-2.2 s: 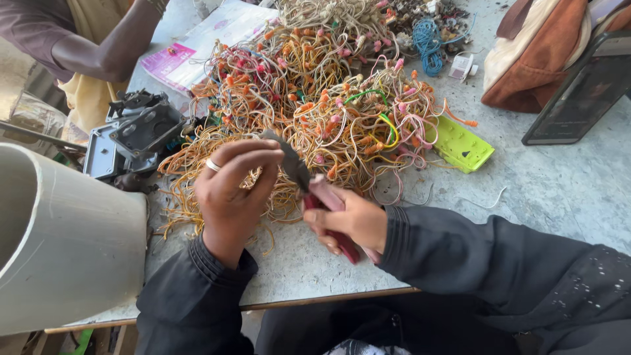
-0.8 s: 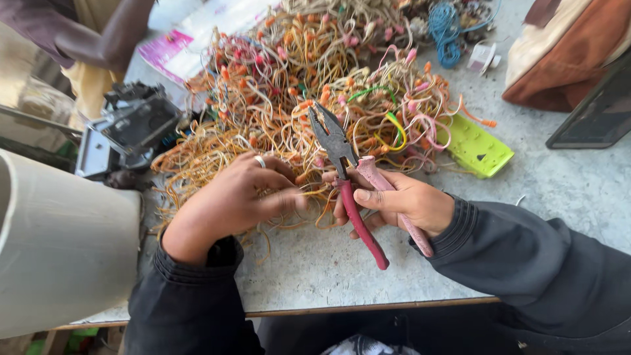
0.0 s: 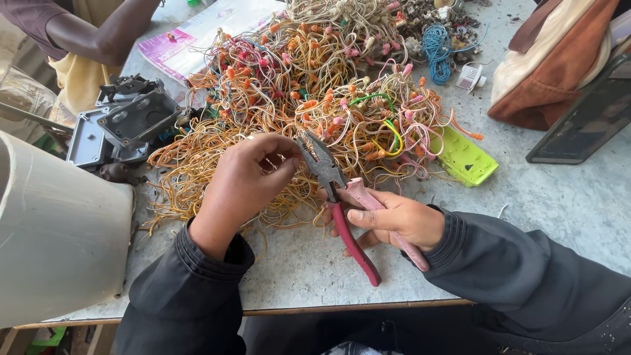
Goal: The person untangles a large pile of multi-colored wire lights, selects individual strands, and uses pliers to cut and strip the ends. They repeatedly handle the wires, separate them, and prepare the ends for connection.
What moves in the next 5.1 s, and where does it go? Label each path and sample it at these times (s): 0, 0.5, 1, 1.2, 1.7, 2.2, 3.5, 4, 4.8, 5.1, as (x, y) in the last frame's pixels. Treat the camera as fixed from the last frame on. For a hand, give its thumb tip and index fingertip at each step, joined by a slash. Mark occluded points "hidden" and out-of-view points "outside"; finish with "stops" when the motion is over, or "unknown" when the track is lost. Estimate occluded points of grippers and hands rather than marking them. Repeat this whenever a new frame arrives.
pliers with red and pink handles: (338, 191) (338, 192) (337, 193) (338, 189) (337, 188) (343, 183) (335, 147) (359, 152) stops
short wire with small end cap: (293, 155) (295, 137) (302, 136) (312, 147) (322, 154) (328, 153) hidden hidden hidden hidden
left hand: (291, 157)/(294, 148) (288, 140)/(290, 128) (296, 141)/(296, 130) (303, 150)/(306, 140) (307, 157)/(321, 146) (317, 157)/(328, 145) (296, 121)/(297, 102) (297, 135)/(297, 122) (313, 176)/(321, 158) (322, 170)/(323, 154)
right hand: (353, 213)/(327, 199) (354, 216)/(323, 198) (354, 215)/(321, 196) (354, 212)/(322, 192) (354, 212)/(325, 198) (354, 210)/(336, 202) (347, 181)/(335, 158) (371, 180)/(362, 156) (375, 178)/(367, 159) (372, 180)/(362, 160)

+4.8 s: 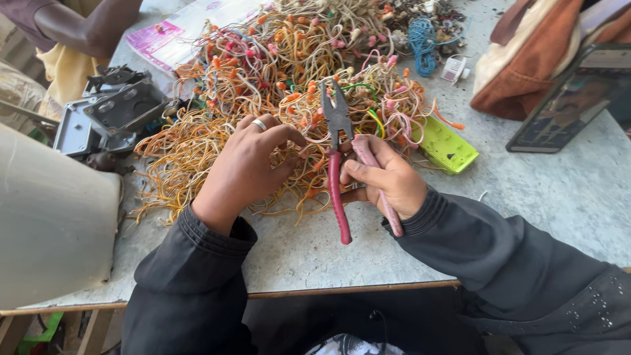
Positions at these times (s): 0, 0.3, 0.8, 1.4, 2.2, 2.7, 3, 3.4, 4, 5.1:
pliers with red and pink handles: (342, 141) (340, 142) (321, 164) (315, 174) (315, 167) (319, 165) (321, 167) (320, 164) (320, 166) (329, 172)
short wire with small end cap: hidden (305, 150) (272, 108) (292, 119) (301, 138) (304, 137) (301, 139) (304, 135) (307, 139) (312, 142)
left hand: (294, 164)/(301, 145) (303, 157)/(302, 141) (269, 115)/(273, 105) (287, 123)/(289, 110) (297, 142)/(297, 128) (295, 139)/(301, 126) (291, 138)/(299, 127) (295, 138)/(301, 124) (297, 139)/(304, 129) (306, 140)/(310, 131)
right hand: (354, 165)/(347, 147) (351, 167)/(343, 149) (339, 189)/(323, 166) (335, 198)/(316, 181) (333, 191)/(317, 157) (337, 192)/(320, 143) (335, 196)/(319, 141) (342, 205)/(321, 141) (355, 211)/(319, 141) (321, 199)/(319, 188)

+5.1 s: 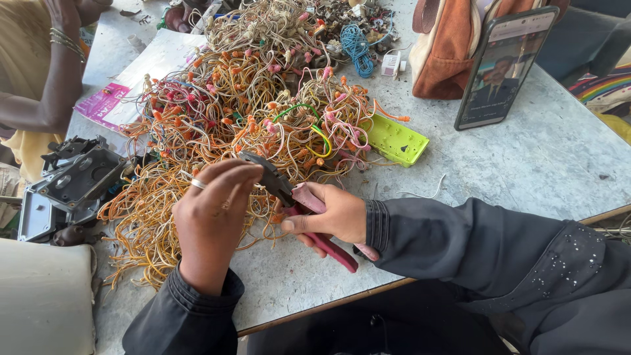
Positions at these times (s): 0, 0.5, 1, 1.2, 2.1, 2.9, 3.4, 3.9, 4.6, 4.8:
pliers with red and pink handles: (289, 198) (276, 202) (286, 186) (291, 181) (282, 209) (279, 211) (279, 208) (275, 212) stops
short wire with orange end cap: hidden hidden hidden hidden (225, 161) (228, 165) (250, 181) (248, 186) (248, 185) (246, 190)
left hand: (253, 176)/(254, 167) (156, 181)/(151, 174) unknown
right hand: (285, 227)/(285, 215) (285, 223)/(277, 215) (290, 202)/(279, 192) (296, 194)/(280, 184) (297, 222)/(284, 221) (295, 224)/(280, 219) (294, 220)/(275, 211) (292, 221)/(273, 222) (296, 223)/(274, 222) (297, 219)/(280, 215)

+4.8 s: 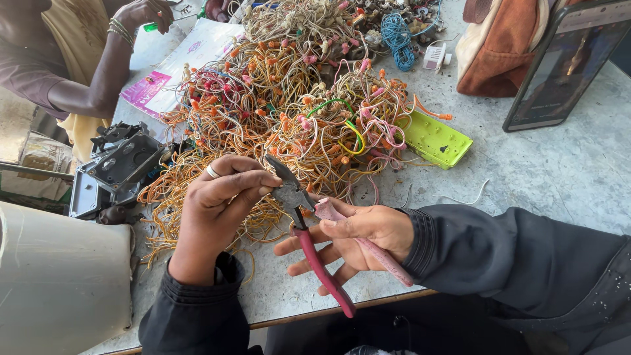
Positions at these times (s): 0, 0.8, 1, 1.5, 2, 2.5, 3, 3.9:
pliers with red and pink handles: (303, 213) (313, 207) (315, 212) (316, 210) (312, 208) (316, 200) (318, 197) (313, 189)
short wire with orange end cap: hidden hidden hidden hidden hidden (277, 140) (275, 134) (297, 159)
left hand: (268, 188)/(274, 178) (276, 189)/(280, 170) (283, 194)/(282, 176) (217, 178)/(214, 170) (191, 167)/(191, 146) (275, 146)/(276, 132) (274, 140)/(277, 124) (288, 165)/(290, 151)
right hand: (326, 220)/(308, 214) (320, 240)/(303, 227) (315, 243)/(304, 236) (317, 237)/(304, 231) (318, 232)/(301, 222) (325, 223)/(298, 211) (327, 216)/(300, 208) (327, 215)/(307, 188)

